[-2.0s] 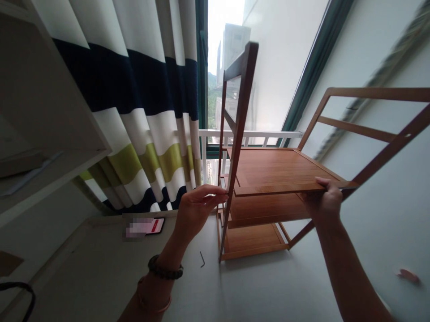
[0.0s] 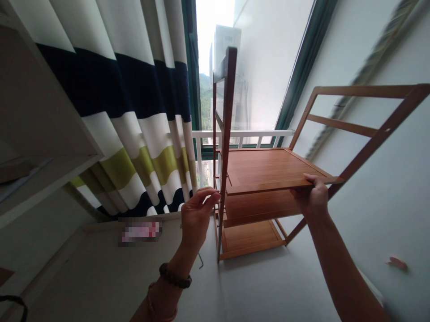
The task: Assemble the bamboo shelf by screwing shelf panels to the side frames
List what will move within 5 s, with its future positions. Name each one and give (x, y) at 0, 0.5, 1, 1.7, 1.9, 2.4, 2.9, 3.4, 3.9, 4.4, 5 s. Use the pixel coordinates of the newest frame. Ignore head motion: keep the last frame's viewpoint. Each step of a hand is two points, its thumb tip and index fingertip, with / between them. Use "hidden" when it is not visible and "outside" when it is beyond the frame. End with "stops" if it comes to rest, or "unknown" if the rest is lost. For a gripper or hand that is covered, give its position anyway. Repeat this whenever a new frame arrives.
bamboo shelf panel: (269, 170) (268, 171) (269, 171) (268, 171) (268, 171) (267, 171) (268, 171) (268, 170) (267, 174) (267, 177) (270, 184)
left hand: (219, 196)/(216, 192) (219, 197)/(212, 184) (218, 196)/(216, 191) (219, 196)/(215, 189) (219, 198)/(217, 190) (217, 195)/(212, 187) (218, 196)/(212, 186) (219, 197)/(219, 193) (224, 201)/(220, 185) (220, 202)/(220, 189) (214, 216)/(218, 211)
right hand: (304, 176)/(306, 178) (305, 176)/(307, 178) (304, 177)/(307, 179) (304, 178)/(307, 180) (303, 179)/(306, 180) (304, 178)/(307, 181) (304, 177)/(306, 181) (303, 179)/(306, 182) (301, 183)/(302, 184) (304, 183)/(301, 182) (306, 183)/(292, 182)

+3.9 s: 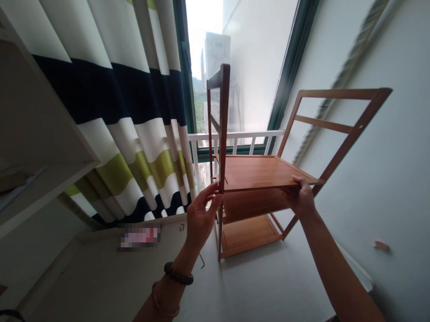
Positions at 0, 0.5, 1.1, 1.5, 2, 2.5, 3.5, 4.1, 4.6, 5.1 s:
bamboo shelf panel: (261, 172) (261, 174) (264, 181) (263, 181) (262, 186) (258, 185) (261, 181) (262, 175) (262, 170) (264, 166)
L-shaped hex key: (203, 261) (203, 261) (203, 261) (203, 261) (203, 261) (202, 262) (199, 262) (206, 197) (211, 192) (212, 190)
left hand: (222, 198)/(218, 183) (219, 198)/(218, 187) (213, 212)/(217, 208) (210, 222)/(212, 216) (200, 254)/(204, 252) (201, 262)/(202, 260) (193, 259)/(198, 261) (206, 202)/(207, 198) (212, 200)/(213, 195) (213, 198)/(214, 193)
right hand: (292, 178)/(292, 179) (294, 177)/(292, 177) (296, 178)/(284, 178) (285, 184)/(273, 186) (256, 215)/(253, 204) (279, 187)/(259, 188) (268, 179)/(257, 180) (265, 184)/(268, 184) (265, 179)/(269, 180) (266, 179)/(269, 180)

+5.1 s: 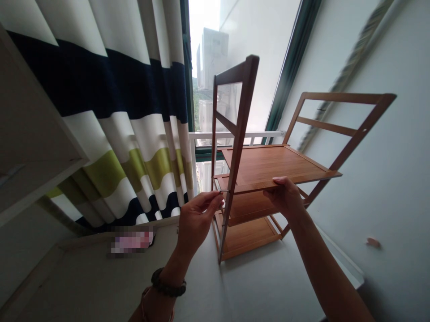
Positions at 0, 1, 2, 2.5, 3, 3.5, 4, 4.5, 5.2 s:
L-shaped hex key: (222, 191) (222, 194) (229, 193) (230, 193) (229, 194) (229, 194) (230, 192) (232, 194) (237, 195)
left hand: (222, 200)/(221, 194) (224, 202)/(223, 198) (224, 200)/(221, 193) (223, 201)/(225, 192) (218, 194)/(221, 193) (224, 188)/(221, 199) (225, 190)/(224, 188) stops

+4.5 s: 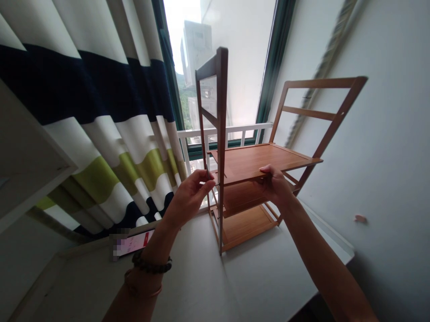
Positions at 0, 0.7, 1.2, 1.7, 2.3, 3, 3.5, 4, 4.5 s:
L-shaped hex key: (214, 183) (216, 184) (215, 184) (216, 184) (216, 182) (213, 184) (202, 173) (210, 177) (197, 196)
left hand: (215, 184)/(214, 181) (217, 183)/(215, 182) (216, 183)/(215, 182) (217, 185)/(215, 182) (218, 182)/(214, 173) (215, 181)/(214, 182) (208, 177)/(209, 180) (218, 184)/(215, 188) (202, 201)/(199, 214)
right hand: (260, 171)/(264, 171) (261, 170)/(264, 170) (261, 168)/(264, 170) (261, 168)/(266, 169) (263, 165)/(258, 167) (258, 166)/(246, 174) (255, 168)/(251, 180) (218, 196)/(224, 203) (221, 200)/(224, 197)

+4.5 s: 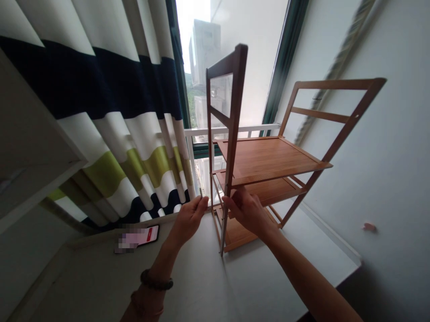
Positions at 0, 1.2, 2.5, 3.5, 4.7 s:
L-shaped hex key: (202, 194) (204, 282) (224, 269) stops
left hand: (207, 200)/(203, 212) (206, 281)/(202, 297) (183, 229)/(185, 232) (169, 270)/(172, 267) (165, 276)/(173, 274)
right hand: (226, 199)/(229, 197) (206, 283)/(203, 283) (230, 262)/(232, 273) (231, 264)/(233, 274) (254, 215)/(255, 223)

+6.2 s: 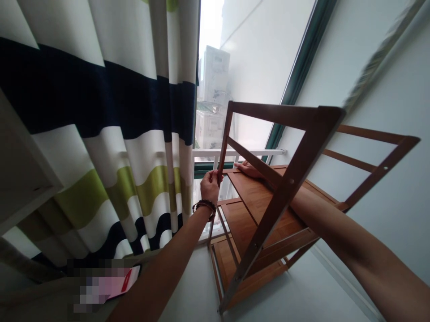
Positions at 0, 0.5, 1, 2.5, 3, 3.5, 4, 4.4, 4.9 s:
left hand: (217, 169)/(219, 172) (217, 170)/(219, 173) (200, 176)/(203, 173) (219, 176)/(219, 175) (217, 176)/(216, 174) (219, 178)/(218, 174) (219, 177)/(218, 171) (216, 175)/(216, 175) (217, 175)/(220, 175)

